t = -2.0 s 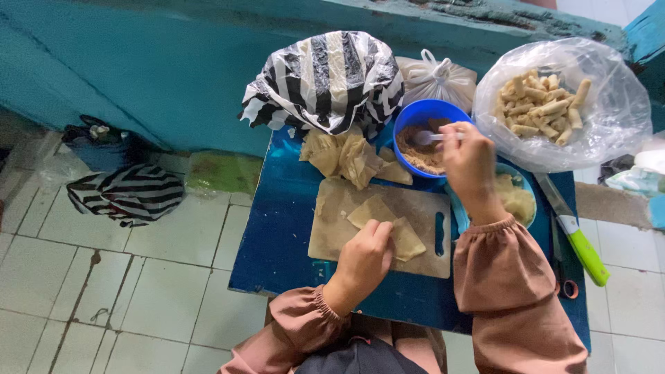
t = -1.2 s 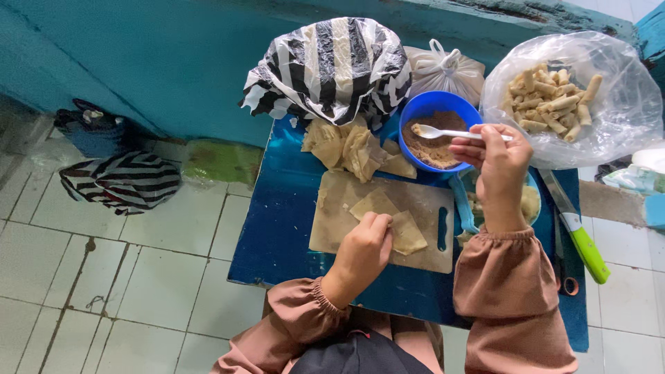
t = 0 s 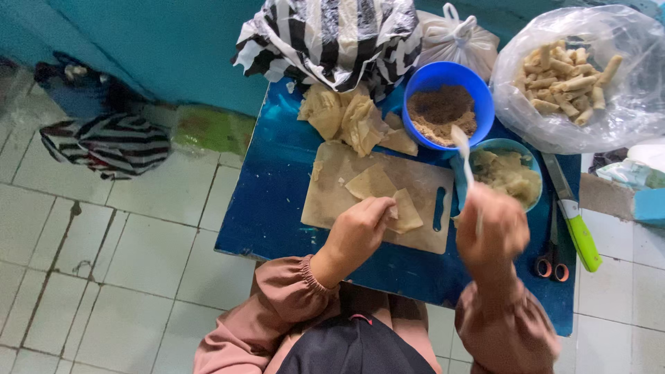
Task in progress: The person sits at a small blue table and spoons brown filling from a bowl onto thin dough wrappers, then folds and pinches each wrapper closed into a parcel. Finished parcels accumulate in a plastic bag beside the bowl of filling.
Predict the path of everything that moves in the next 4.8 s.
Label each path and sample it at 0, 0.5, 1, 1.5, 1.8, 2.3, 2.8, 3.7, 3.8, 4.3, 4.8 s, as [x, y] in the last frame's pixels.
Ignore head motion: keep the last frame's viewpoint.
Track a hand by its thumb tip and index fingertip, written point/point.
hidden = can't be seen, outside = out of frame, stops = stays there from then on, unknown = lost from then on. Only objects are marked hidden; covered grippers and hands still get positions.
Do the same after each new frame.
white plastic spoon: [467, 166] [458, 114] stops
thin dough wrapper: [405, 212] [405, 214] [402, 211] [404, 209] [403, 208] [400, 207] [395, 208] [393, 223] [393, 221] [399, 200] hidden
left hand: [389, 215]/[392, 203] [391, 219]/[391, 215] [393, 218]/[391, 212] [393, 220]/[399, 210] [387, 221]/[392, 214] [386, 209]/[386, 204] [379, 215]/[376, 208] [378, 235]/[384, 224] [375, 239]/[387, 213] [355, 192]/[353, 160] [364, 187]/[362, 181]
right hand: [470, 196]/[474, 190] [417, 230]/[425, 223] [411, 214]/[419, 196] [405, 217]/[411, 211] [412, 233]/[407, 217] [402, 218]/[406, 211] [396, 220]/[398, 217] [402, 241]/[400, 223] [405, 244]/[401, 215] [411, 210]/[414, 199] [504, 124]/[517, 116]

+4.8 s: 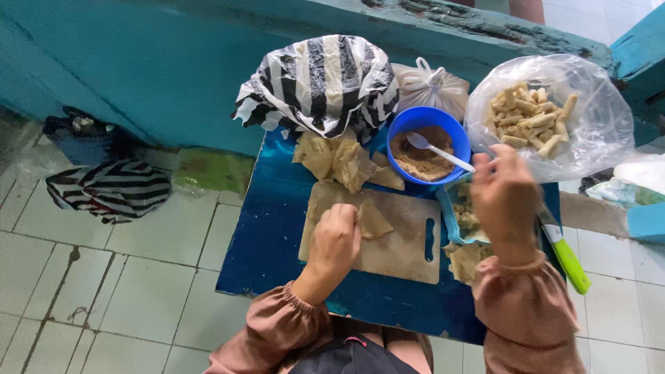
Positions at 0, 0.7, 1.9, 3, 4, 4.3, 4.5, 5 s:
white plastic spoon: [437, 152] [422, 149] [413, 221] [437, 155] stops
left hand: [358, 221]/[356, 215] [356, 223]/[358, 205] [355, 221]/[353, 202] [363, 225]/[364, 211] [362, 229]/[368, 220] [364, 241]/[365, 229] [365, 224]/[365, 219] [364, 219]/[362, 214]
right hand: [482, 157]/[492, 149] [431, 149]/[430, 141] [442, 221]/[431, 216] [406, 211]/[415, 209] [384, 225]/[383, 214] [384, 232]/[381, 223] [380, 220]/[387, 219] [378, 225]/[378, 217]

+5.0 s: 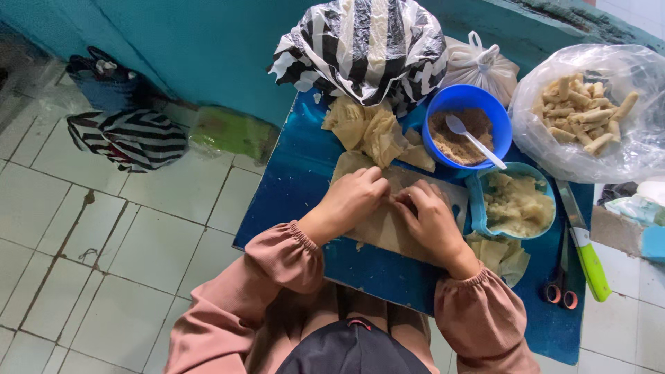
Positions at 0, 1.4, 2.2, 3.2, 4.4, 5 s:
stack of dough wrappers: [381, 137] [381, 137] [381, 137] [379, 133] [355, 162] [335, 153]
folded pale dough wrapper: hidden hidden hidden [404, 111] [406, 161] [384, 174]
left hand: [382, 199]/[382, 193] [373, 216]/[384, 185] [343, 206]/[343, 178] [356, 123]/[364, 115] [358, 160]/[359, 131] [371, 157]/[384, 160]
right hand: [397, 205]/[398, 198] [409, 225]/[404, 193] [594, 138]/[608, 118] [411, 129]/[417, 119] [426, 160]/[417, 156] [403, 170]/[396, 169]

